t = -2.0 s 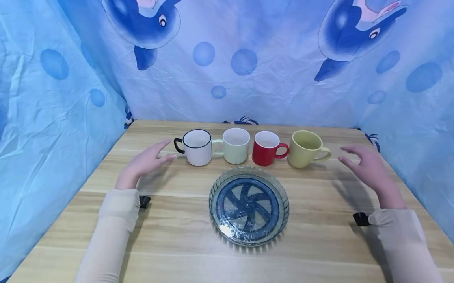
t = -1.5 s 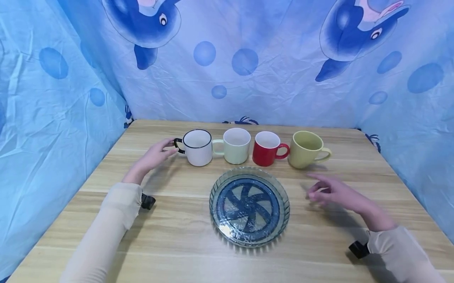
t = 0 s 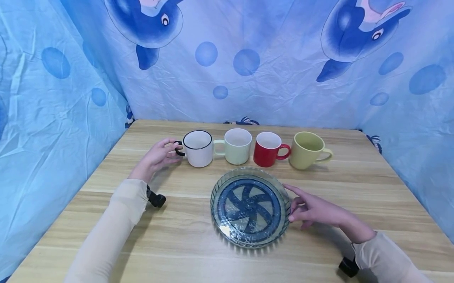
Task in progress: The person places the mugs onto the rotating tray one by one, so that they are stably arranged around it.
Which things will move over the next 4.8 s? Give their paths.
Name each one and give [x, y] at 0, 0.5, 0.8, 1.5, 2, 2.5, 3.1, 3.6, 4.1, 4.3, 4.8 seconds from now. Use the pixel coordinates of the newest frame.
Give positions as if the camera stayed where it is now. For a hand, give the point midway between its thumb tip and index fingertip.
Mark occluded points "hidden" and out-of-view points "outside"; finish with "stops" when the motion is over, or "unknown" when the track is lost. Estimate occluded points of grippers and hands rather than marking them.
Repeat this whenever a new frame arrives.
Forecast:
white mug with black rim and handle: [199, 149] [198, 149] [198, 149] [198, 149] [198, 149] [197, 150] [193, 150] [192, 150] [202, 152] [207, 154] [220, 159]
left hand: [173, 144] [173, 145] [173, 143] [174, 143] [174, 143] [171, 144] [167, 144] [166, 145] [174, 145] [178, 147] [192, 151]

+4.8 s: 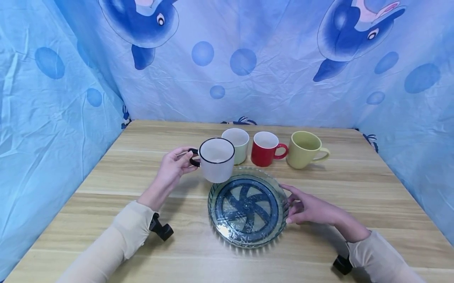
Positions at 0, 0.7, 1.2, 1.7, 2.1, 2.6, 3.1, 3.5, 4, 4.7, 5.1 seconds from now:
white mug with black rim and handle: [217, 160] [233, 168] [238, 177] [239, 179] [237, 180] [237, 179] [238, 179] [239, 177] [244, 177] stops
left hand: [189, 152] [206, 158] [213, 165] [214, 167] [215, 168] [213, 170] [212, 172] [213, 171] [217, 170] [220, 163] [222, 161]

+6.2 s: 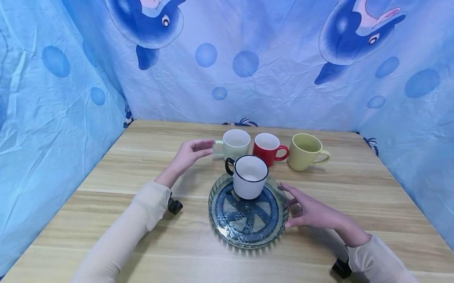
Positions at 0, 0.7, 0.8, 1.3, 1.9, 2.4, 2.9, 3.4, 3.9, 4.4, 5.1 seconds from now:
pale mint green mug: [236, 145] [236, 145] [236, 145] [236, 145] [236, 145] [236, 147] [236, 147] [236, 147] [230, 145] [226, 148] [223, 151]
left hand: [209, 146] [209, 140] [209, 141] [211, 143] [211, 143] [213, 143] [213, 143] [212, 144] [206, 143] [200, 146] [196, 151]

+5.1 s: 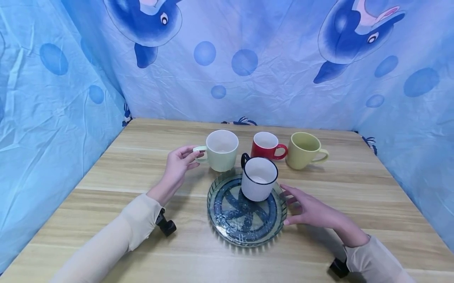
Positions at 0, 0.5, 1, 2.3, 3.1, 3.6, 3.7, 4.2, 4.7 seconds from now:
pale mint green mug: [222, 150] [226, 155] [228, 160] [232, 170] [232, 178] stops
left hand: [195, 150] [198, 154] [199, 158] [203, 168] [202, 173] [204, 174] [205, 173] [207, 168] [210, 162]

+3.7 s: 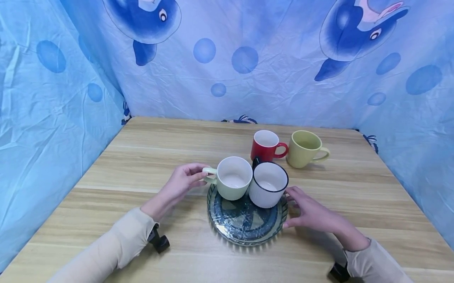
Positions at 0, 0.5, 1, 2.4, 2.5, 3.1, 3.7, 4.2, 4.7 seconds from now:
left hand: [205, 172] [207, 167] [210, 161] [204, 166] [205, 165] [217, 159] [228, 155] [237, 156] [236, 152]

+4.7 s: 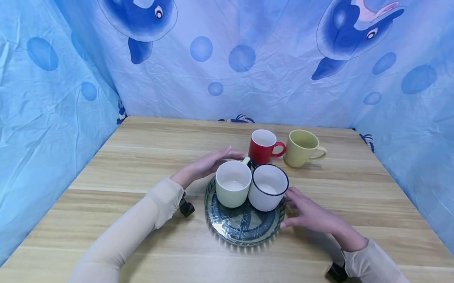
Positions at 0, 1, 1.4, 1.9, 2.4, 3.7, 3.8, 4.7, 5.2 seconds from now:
left hand: [234, 152] [214, 170] [211, 179] [209, 183] [209, 185] [206, 181] stops
right hand: [274, 208] [274, 207] [274, 208] [274, 207] [275, 205] [274, 195] [275, 194] [280, 162] [276, 155]

